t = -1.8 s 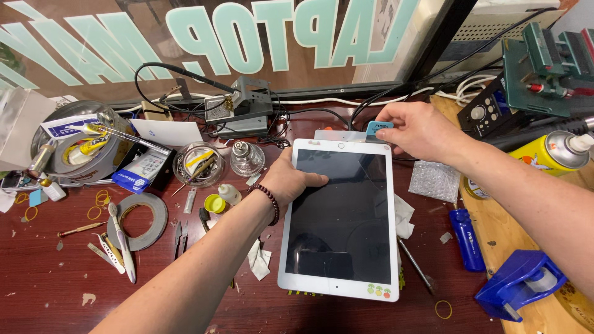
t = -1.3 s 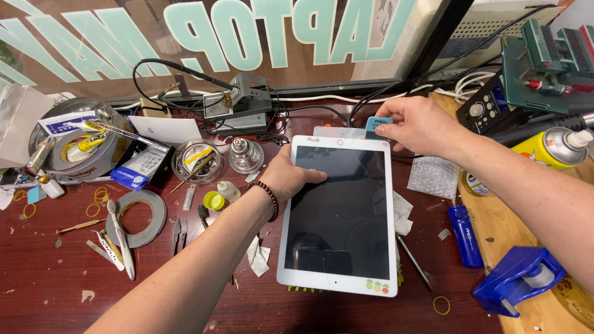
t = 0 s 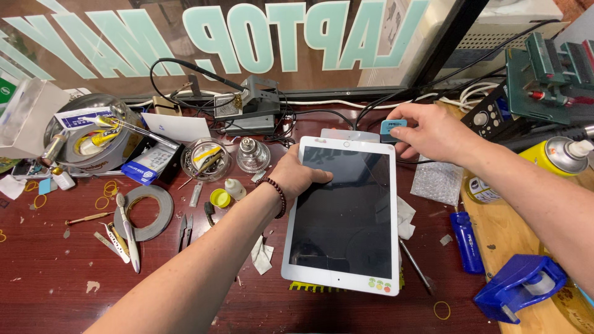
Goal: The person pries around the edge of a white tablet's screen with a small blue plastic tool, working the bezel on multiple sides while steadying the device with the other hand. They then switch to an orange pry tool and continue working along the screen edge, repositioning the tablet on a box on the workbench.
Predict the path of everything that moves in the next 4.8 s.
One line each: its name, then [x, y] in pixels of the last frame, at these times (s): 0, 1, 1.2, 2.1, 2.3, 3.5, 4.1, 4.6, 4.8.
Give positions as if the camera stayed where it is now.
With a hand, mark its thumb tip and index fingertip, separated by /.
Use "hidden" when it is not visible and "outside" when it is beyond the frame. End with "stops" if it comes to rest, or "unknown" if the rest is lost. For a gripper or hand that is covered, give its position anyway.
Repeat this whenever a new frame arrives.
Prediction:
white tablet: [343, 214] [352, 204] [352, 202] [354, 208] [354, 207] [349, 214] [350, 215] [351, 220] [350, 220]
small blue pry tool: [393, 128] [400, 125] [400, 123] [384, 132] [372, 128] [391, 127] [390, 135] [386, 130] [388, 134]
left hand: [330, 177]/[318, 152] [339, 168]/[326, 145] [341, 167]/[328, 145] [344, 173]/[330, 149] [343, 171]/[329, 147] [336, 175]/[323, 150] stops
right hand: [392, 131]/[387, 126] [401, 129]/[395, 124] [399, 127]/[394, 123] [383, 135]/[382, 129] [373, 130]/[374, 123] [395, 132]/[389, 133] [394, 141]/[391, 133] [388, 137]/[381, 133] [391, 141]/[387, 131]

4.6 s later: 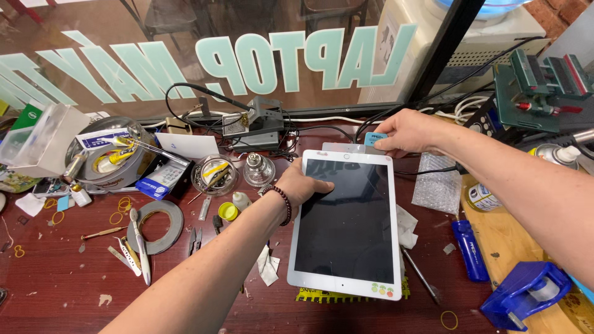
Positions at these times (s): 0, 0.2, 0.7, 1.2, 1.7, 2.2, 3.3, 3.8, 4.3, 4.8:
small blue pry tool: [374, 140] [375, 144] [373, 140] [380, 145] [374, 137] [381, 139] [372, 140] [355, 138] [340, 135] [334, 137]
right hand: [375, 146]/[370, 144] [377, 149]/[374, 141] [376, 145]/[373, 141] [384, 149]/[381, 142] [372, 142]/[363, 135] [384, 144]/[378, 134] [376, 146]/[370, 136] [356, 144]/[353, 136] [342, 140]/[338, 133] [337, 142]/[336, 135]

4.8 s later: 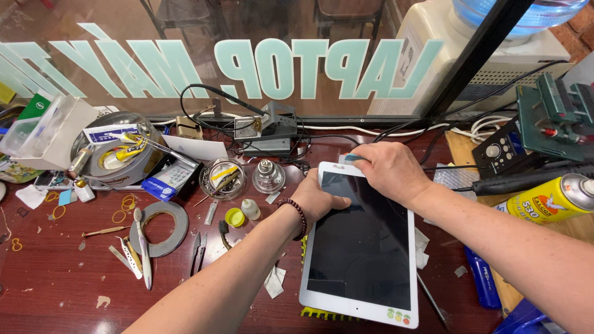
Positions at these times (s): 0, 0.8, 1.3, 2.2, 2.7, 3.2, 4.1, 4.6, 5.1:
small blue pry tool: [353, 158] [340, 154] [333, 152] [330, 151] [363, 133] [381, 133] [249, 145] [254, 146] [263, 148]
left hand: [349, 202]/[335, 176] [348, 202]/[330, 174] [348, 203]/[327, 173] [346, 202]/[328, 174] [345, 184]/[325, 149] [359, 157]/[353, 156] [244, 192]/[245, 190] [246, 194]/[248, 192] [262, 198]/[263, 197]
right hand: [355, 163]/[355, 155] [342, 159]/[341, 151] [333, 157]/[332, 148] [330, 157]/[338, 154] [362, 138]/[362, 137] [373, 136]/[374, 137] [253, 150]/[256, 147] [256, 152]/[260, 150] [269, 152]/[270, 151]

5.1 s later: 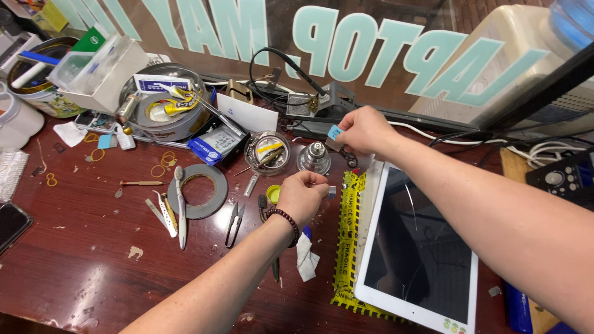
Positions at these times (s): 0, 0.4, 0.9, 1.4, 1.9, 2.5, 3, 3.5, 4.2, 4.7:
small blue pry tool: [335, 135] [430, 153] [442, 160] [443, 160] [444, 163] [431, 159] [422, 156] [423, 157] [484, 178] [442, 164]
left hand: [327, 186]/[327, 185] [398, 197]/[375, 178] [416, 212]/[395, 187] [418, 211]/[396, 186] [421, 208]/[406, 174] stops
right hand: [341, 139]/[341, 139] [435, 156]/[432, 150] [446, 164]/[442, 155] [447, 165]/[443, 151] [447, 167]/[444, 160] [433, 164]/[432, 157] [425, 161]/[423, 152] [433, 164]/[430, 156] [485, 182]/[482, 172] [445, 168]/[440, 160]

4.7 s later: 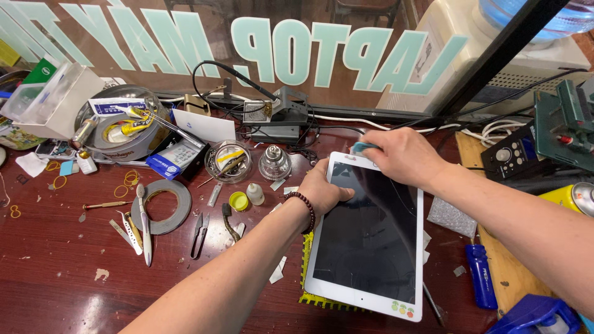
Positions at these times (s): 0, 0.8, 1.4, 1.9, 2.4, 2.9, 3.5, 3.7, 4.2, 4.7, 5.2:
small blue pry tool: [362, 148] [346, 146] [361, 149] [360, 145] [346, 139] [344, 142] [342, 144] [344, 141] [345, 140] [342, 145] [380, 152]
right hand: [364, 151]/[361, 144] [349, 150]/[349, 142] [364, 154]/[363, 145] [364, 152]/[361, 142] [347, 145]/[344, 141] [348, 148]/[344, 141] [346, 150]/[344, 141] [344, 149]/[342, 145] [345, 147]/[341, 138] [348, 151]/[341, 140] [385, 158]/[381, 147]

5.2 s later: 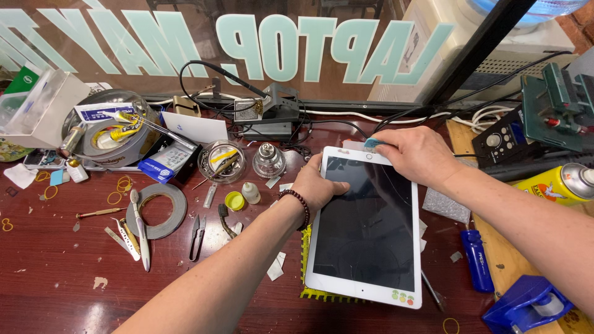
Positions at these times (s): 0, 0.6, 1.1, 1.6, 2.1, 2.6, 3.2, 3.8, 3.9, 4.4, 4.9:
small blue pry tool: [373, 143] [407, 148] [407, 150] [404, 146] [408, 149] [406, 145] [405, 145] [403, 145] [404, 145] [401, 144] [418, 135]
left hand: [347, 188]/[334, 159] [345, 181]/[327, 139] [394, 173]/[387, 155] [390, 175]/[382, 149] [391, 182]/[378, 155] [392, 181]/[387, 156] stops
right hand: [379, 149]/[374, 138] [412, 155]/[407, 146] [414, 155]/[410, 143] [409, 152]/[405, 143] [413, 155]/[409, 144] [406, 152]/[401, 146] [404, 151]/[397, 147] [402, 150]/[397, 142] [403, 151]/[398, 145] [402, 151]/[396, 149] [416, 141]/[409, 133]

